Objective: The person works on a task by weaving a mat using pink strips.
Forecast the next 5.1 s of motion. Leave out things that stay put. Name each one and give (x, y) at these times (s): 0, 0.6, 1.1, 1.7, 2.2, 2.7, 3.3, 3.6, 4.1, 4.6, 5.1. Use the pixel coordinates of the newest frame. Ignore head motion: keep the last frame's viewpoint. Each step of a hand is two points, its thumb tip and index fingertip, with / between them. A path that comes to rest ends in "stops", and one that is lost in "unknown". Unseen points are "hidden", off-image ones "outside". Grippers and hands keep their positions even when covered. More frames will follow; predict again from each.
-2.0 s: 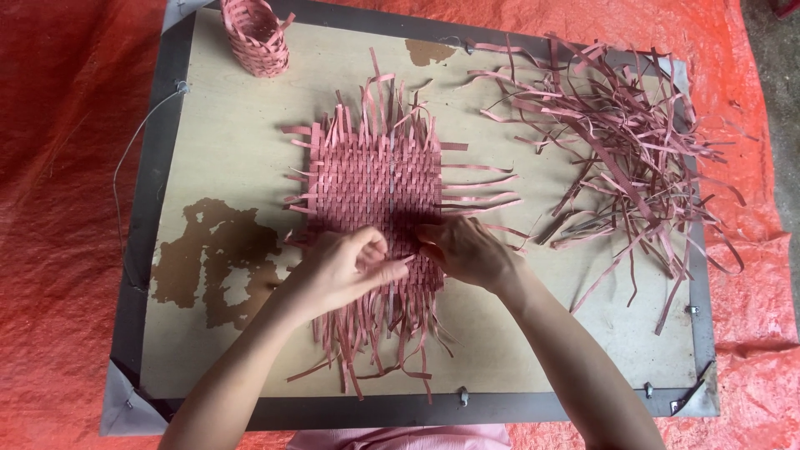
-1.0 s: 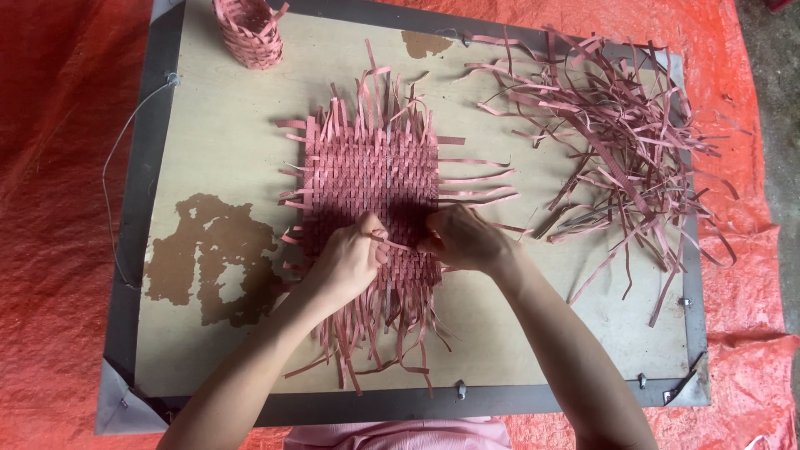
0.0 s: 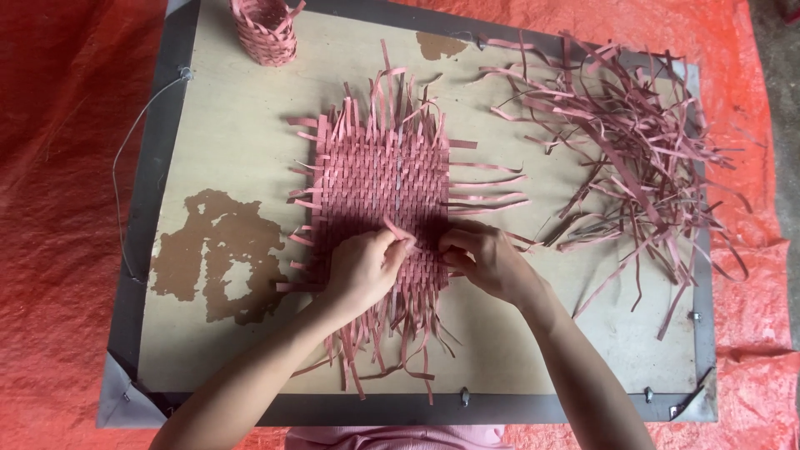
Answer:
pink weaving strip: (402, 234) (401, 242) (417, 248) (423, 245) (432, 250) (432, 245) (422, 251) (422, 253) (414, 263) (421, 261) (429, 243)
left hand: (410, 243)/(407, 243) (411, 245)/(411, 247) (412, 252)/(415, 243) (402, 259)/(405, 254) (394, 283)/(409, 265) (389, 294)/(410, 259) (395, 289)/(410, 256) (394, 285)/(409, 256) (394, 294)/(402, 274) (391, 298)/(401, 279) (396, 297)/(410, 263)
right hand: (446, 256)/(443, 252) (442, 259)/(427, 261) (441, 274)/(437, 272) (422, 242)/(412, 245) (443, 241)/(438, 264) (447, 238)/(445, 245) (434, 251)/(442, 262) (434, 250)/(443, 260) (416, 269)/(420, 256) (430, 262)/(434, 269) (443, 236)/(435, 244)

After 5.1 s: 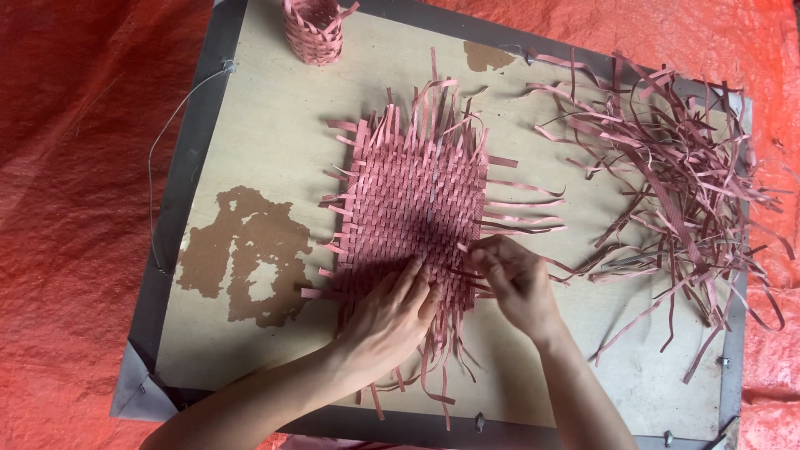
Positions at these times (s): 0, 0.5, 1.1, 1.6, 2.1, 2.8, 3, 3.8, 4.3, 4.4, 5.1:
pink weaving strip: (461, 261) (462, 240) (446, 253) (457, 257) (450, 265) (447, 271) (449, 272) (445, 274) (436, 251) stops
left hand: (418, 311)/(436, 278) (445, 335)/(436, 283) (446, 330)/(434, 279) (446, 327)/(437, 278) (449, 329)/(437, 277) (444, 325)/(436, 277) (443, 324)/(432, 282) (443, 332)/(433, 281) (440, 336)/(430, 284) stops
right hand: (478, 256)/(467, 263) (471, 233)/(458, 227) (454, 254)/(446, 255) (466, 255)/(483, 265) (466, 259)/(479, 266) (469, 261)/(472, 271) (464, 264)/(477, 281) (487, 254)/(463, 253) (459, 274)/(453, 258) (464, 280)/(460, 271) (466, 279)/(459, 276)

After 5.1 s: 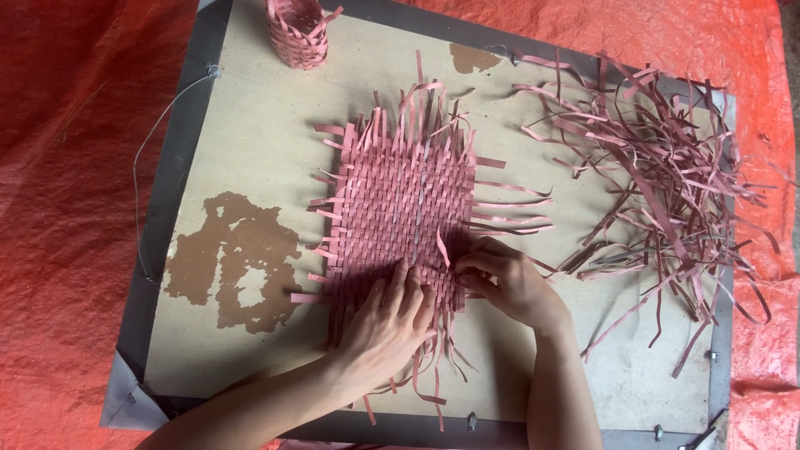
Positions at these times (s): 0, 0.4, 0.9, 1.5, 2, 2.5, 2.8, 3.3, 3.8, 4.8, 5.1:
right hand: (463, 276)/(456, 273) (462, 283)/(452, 276) (471, 264)/(461, 265) (476, 258)/(461, 259) (481, 258)/(465, 258) (540, 241)/(525, 234) (542, 243)/(528, 235) (544, 242)/(529, 235) (548, 242)/(533, 234) (463, 266)/(445, 249) (477, 257)/(463, 244)

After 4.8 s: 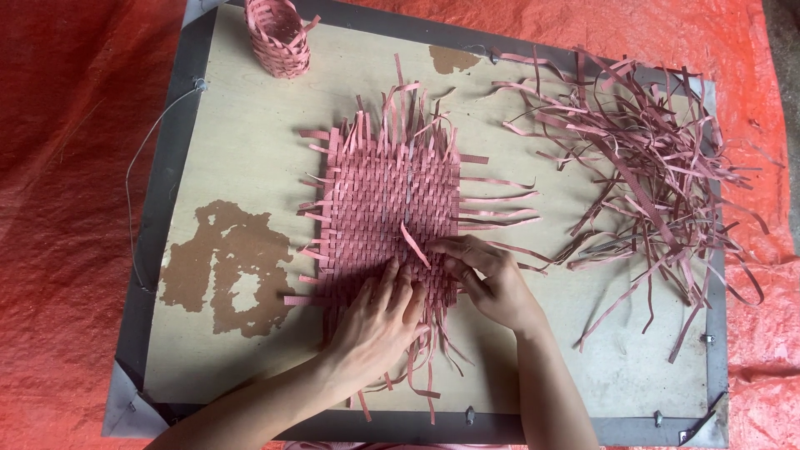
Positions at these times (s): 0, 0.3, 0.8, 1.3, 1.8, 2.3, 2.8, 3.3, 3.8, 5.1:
right hand: (451, 262)/(432, 246) (465, 252)/(450, 240) (467, 250)/(460, 243) (467, 249)/(460, 243) (467, 263)/(457, 259) (456, 269)/(454, 267) (454, 264)/(456, 265) (450, 264)/(454, 260) (452, 262)/(454, 265) (460, 270)/(462, 266)

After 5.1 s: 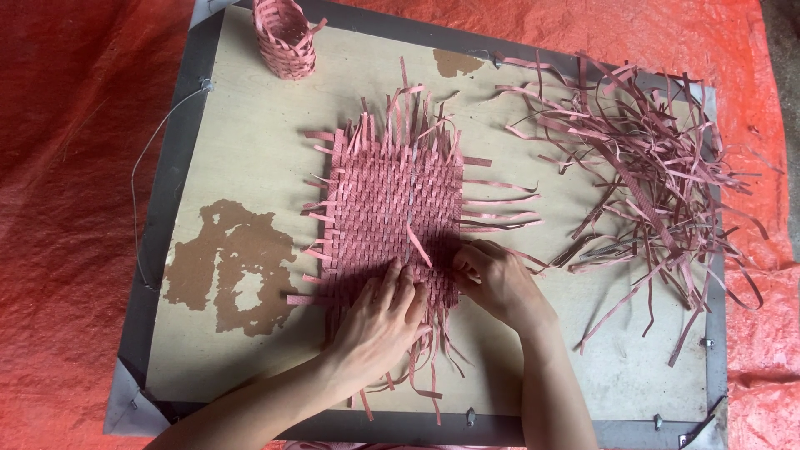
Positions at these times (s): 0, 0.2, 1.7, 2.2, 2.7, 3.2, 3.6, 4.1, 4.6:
pink weaving strip: (419, 245) (419, 245) (419, 245) (419, 245) (419, 245) (413, 240) (414, 270) (454, 256) (447, 259)
left hand: (429, 329)/(420, 282) (429, 329)/(420, 282) (431, 325)/(421, 284) (422, 318)/(423, 304) (413, 309)/(418, 295) (403, 304)/(417, 275) stops
right hand: (461, 273)/(463, 268) (461, 273)/(464, 271) (451, 302)/(454, 275) (449, 298)/(444, 285) (459, 290)/(461, 283) (426, 259)/(419, 263) (433, 263)/(440, 274) (458, 256)/(464, 263) (458, 254)/(453, 260)

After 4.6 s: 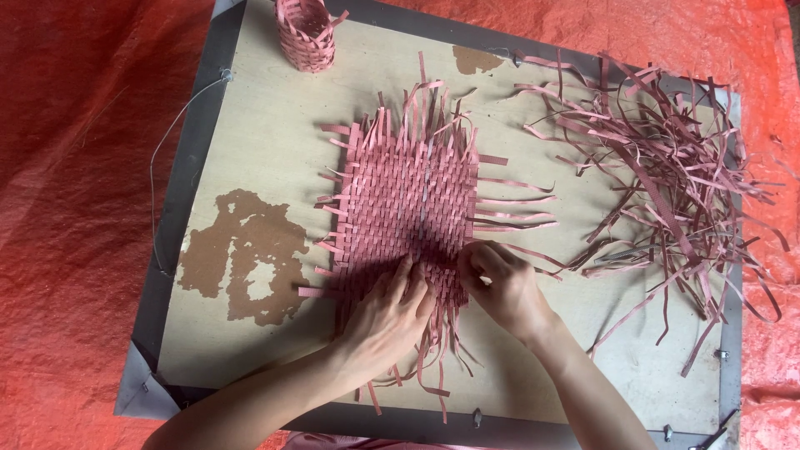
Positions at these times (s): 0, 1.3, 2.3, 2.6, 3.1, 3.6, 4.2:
pink weaving strip: (460, 266) (452, 275) (436, 281) (444, 270) (453, 265) (453, 264) (447, 270)
left hand: (415, 310)/(427, 281) (440, 324)/(427, 286) stops
right hand: (471, 261)/(466, 266) (457, 277)/(461, 276) (436, 294)/(445, 288) (449, 263)/(454, 267) (458, 261)/(466, 266) (464, 262)/(474, 265) (455, 259)/(459, 265)

